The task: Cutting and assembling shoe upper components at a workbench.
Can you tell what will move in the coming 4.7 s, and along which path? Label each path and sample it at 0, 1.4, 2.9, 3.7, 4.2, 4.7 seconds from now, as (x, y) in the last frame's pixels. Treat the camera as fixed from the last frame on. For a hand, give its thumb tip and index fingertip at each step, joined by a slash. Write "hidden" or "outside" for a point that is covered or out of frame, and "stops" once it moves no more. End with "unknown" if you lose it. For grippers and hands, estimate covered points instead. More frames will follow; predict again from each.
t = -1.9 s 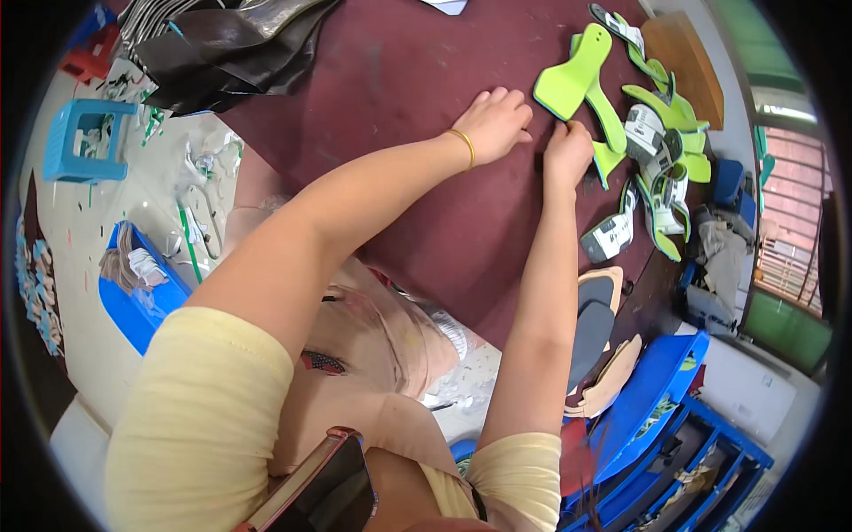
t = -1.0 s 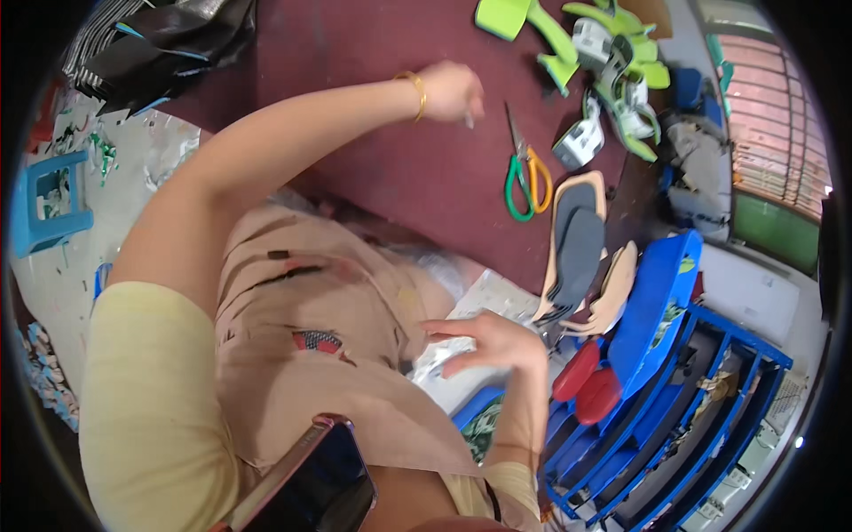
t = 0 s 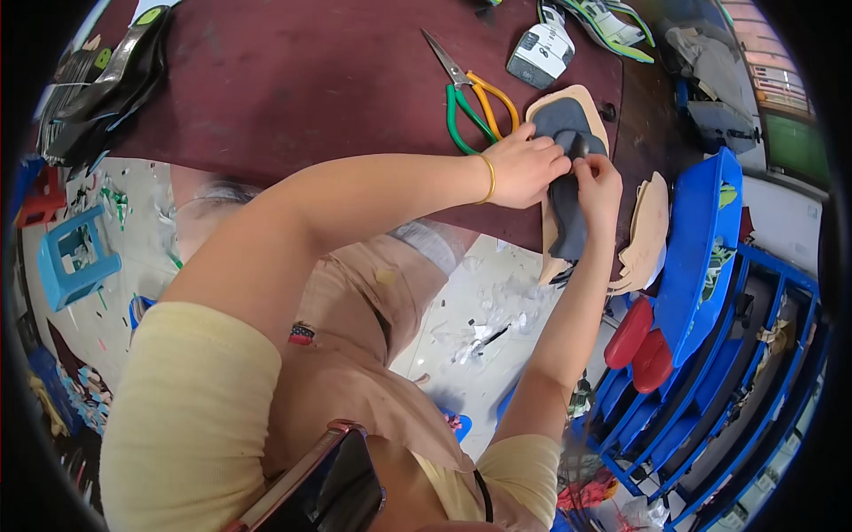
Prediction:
dark grey leather insole cover: (567, 202) (299, 115) (255, 97) stops
lime green insole board with white underside: outside outside (478, 60) (475, 129) (459, 126) (437, 111)
left hand: (545, 191)/(562, 172) (273, 57)/(282, 33) (301, 203)/(302, 211) (323, 198)/(323, 180) (323, 196)/(325, 181) (319, 191)/(314, 182)
right hand: (584, 163)/(585, 166) outside (506, 48)/(488, 32) (539, 124)/(500, 90) (526, 116)/(509, 75) (490, 103)/(495, 63)

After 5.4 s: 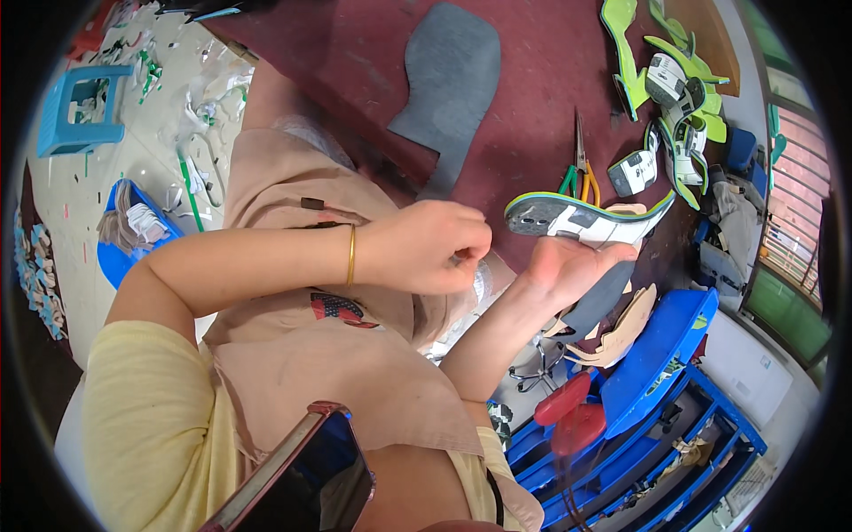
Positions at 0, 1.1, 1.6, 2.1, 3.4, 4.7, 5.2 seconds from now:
lime green insole board with white underside: (592, 221) (612, 234) (613, 235) (605, 225) (583, 165) (548, 187) (502, 171)
left hand: (464, 263)/(466, 257) (501, 214)/(507, 208) (497, 206)/(500, 198) (481, 201)/(486, 197) (409, 175)/(391, 169) (545, 137)/(551, 126) (495, 113)/(489, 113)
right hand: (641, 255)/(636, 210) (657, 279)/(653, 225) (657, 286)/(653, 224) (650, 278)/(646, 213) (609, 193)/(599, 160) (504, 226)/(545, 224) (483, 218)/(519, 211)

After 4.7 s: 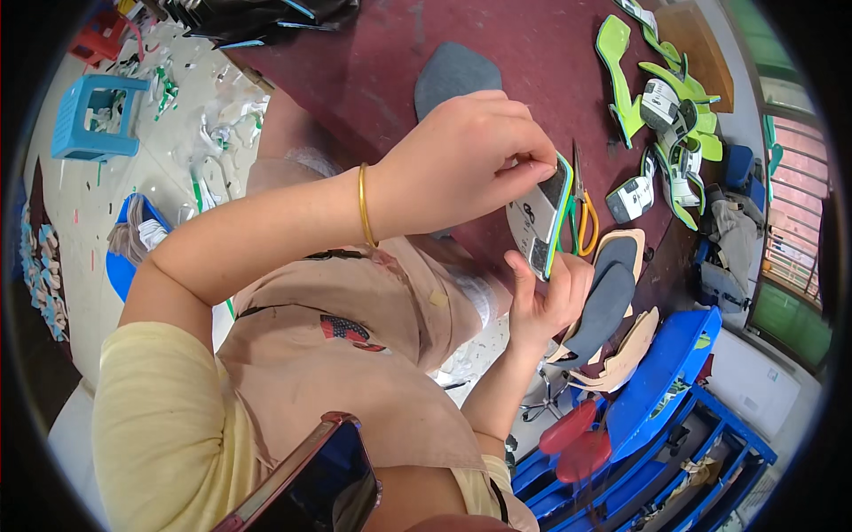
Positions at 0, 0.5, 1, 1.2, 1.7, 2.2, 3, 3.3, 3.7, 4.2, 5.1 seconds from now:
dark grey leather insole cover: (455, 74) (455, 74) (455, 74) (455, 74) (455, 74) (455, 74) (455, 74) (455, 74) (455, 74) (458, 109) (458, 109)
lime green insole board with white underside: (539, 215) (502, 202) (588, 188) (585, 196) (570, 195) (587, 206) (556, 175) stops
left hand: (539, 170)/(544, 161) (495, 150)/(490, 149) (500, 199)/(500, 189) (473, 235)/(473, 228) (496, 236)/(497, 228) (484, 208)/(481, 209) (497, 256)/(554, 176) (484, 251)/(562, 197) (465, 240)/(545, 191) (459, 184)/(462, 180) (450, 189)/(449, 185)
right hand: (505, 254)/(543, 251) (485, 247)/(519, 240) (619, 199)/(607, 174) (629, 200)/(613, 175) (618, 203)/(601, 179) (637, 237)/(627, 198) (556, 203)/(573, 199) (499, 263)/(513, 250) (478, 269)/(488, 261) (464, 217)/(468, 209) (425, 293)/(430, 289)

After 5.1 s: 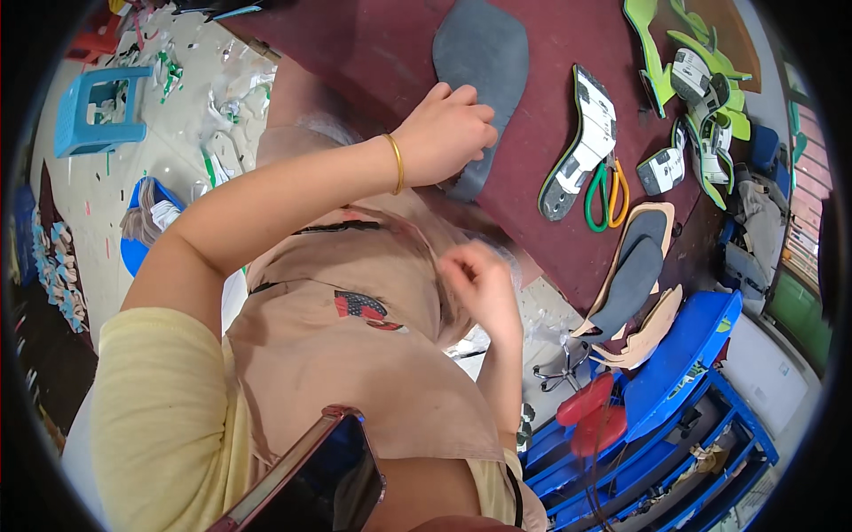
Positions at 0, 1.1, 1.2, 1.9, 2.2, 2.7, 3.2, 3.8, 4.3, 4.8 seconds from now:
dark grey leather insole cover: (482, 66) (485, 50) (486, 49) (484, 57) (485, 51) (488, 53) (486, 60) (487, 50) (485, 62) (481, 81)
left hand: (475, 152)/(474, 148) (484, 127)/(494, 124) (488, 128)/(496, 124) (489, 140)/(491, 136) (481, 138)/(479, 139) (477, 137)/(483, 137) (480, 161)/(479, 153) (489, 143)/(485, 138) (479, 157)/(486, 151) (371, 240)/(368, 228)
right hand: (449, 264)/(454, 260) (498, 150)/(499, 134) (500, 151)/(500, 134) (440, 261)/(444, 255) (483, 200)/(488, 197) (481, 187)/(487, 188) (483, 185)/(487, 183) (484, 189)/(489, 188) (484, 187)/(491, 188) (490, 197)/(493, 196)

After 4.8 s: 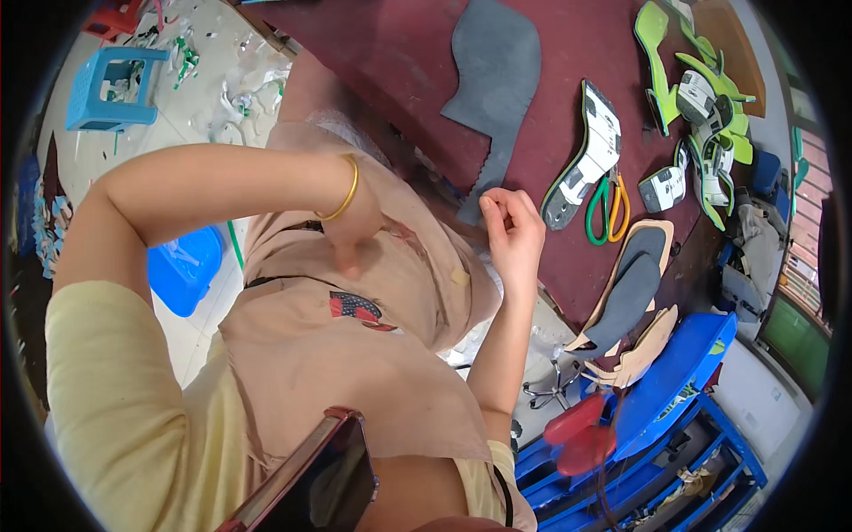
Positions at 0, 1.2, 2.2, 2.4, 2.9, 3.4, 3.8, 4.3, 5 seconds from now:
dark grey leather insole cover: (493, 86) (525, 150) (509, 157) (531, 106) (474, 136) (473, 143) (486, 139) (548, 117) (511, 150)
lime green insole board with white underside: (592, 153) (580, 189) (579, 173) (576, 173) (545, 153) (543, 169) (545, 154) (644, 305) (588, 172)
left hand: (373, 236)/(371, 224) (559, 82)/(603, 129) (559, 88)/(598, 134) (573, 146)/(598, 138) (543, 88)/(572, 96) (545, 89)/(567, 110) (541, 80)/(563, 90) (517, 51)/(573, 92) (538, 59)/(599, 116)
right hand: (494, 202)/(497, 202) (513, 229)/(583, 219) (508, 210)/(581, 196) (507, 208)/(577, 194) (581, 218)/(604, 193) (571, 221)/(577, 173) (515, 216)/(571, 206) (551, 264)/(582, 238) (508, 210)/(593, 204)

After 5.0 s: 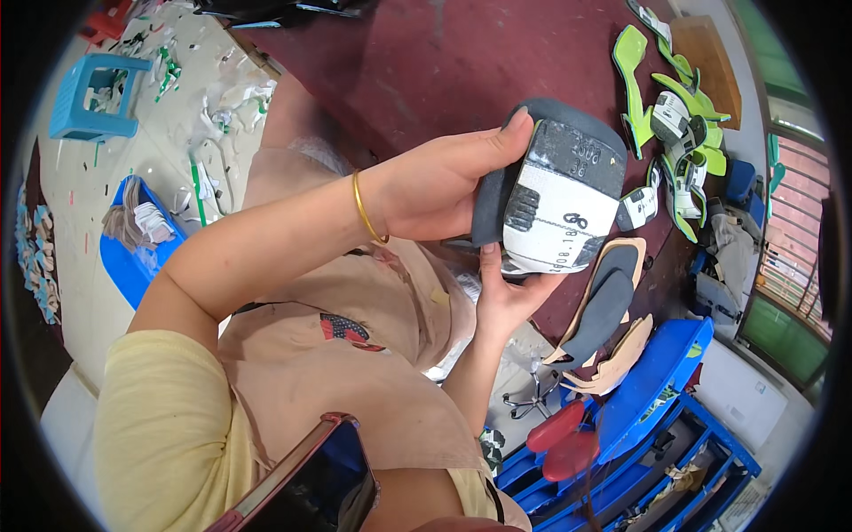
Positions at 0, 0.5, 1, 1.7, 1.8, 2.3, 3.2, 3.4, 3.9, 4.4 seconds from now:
dark grey leather insole cover: (493, 193) (492, 200) (510, 131) (452, 182) (451, 184) (483, 171) (490, 186) (524, 147) (548, 183) (551, 188)
lime green insole board with white underside: (562, 202) (562, 205) (552, 197) (515, 219) (510, 218) (535, 193) (536, 196) (555, 201) (551, 226) (542, 259)
left hand: (522, 107)/(576, 158) (527, 110)/(581, 163) (554, 152)/(576, 160) (541, 120)/(553, 151) (541, 123)/(549, 154) (579, 110)/(577, 134) (554, 172)/(559, 164) (562, 211)/(569, 174) (540, 119)/(540, 122) (554, 244)/(545, 252)
right hand: (487, 240)/(567, 232) (481, 240)/(561, 229) (486, 247)/(556, 230) (535, 248)/(542, 209) (541, 249)/(536, 214) (550, 245)/(554, 199) (554, 251)/(549, 213) (555, 238)/(567, 206) (572, 239)/(573, 200) (558, 267)/(536, 220)

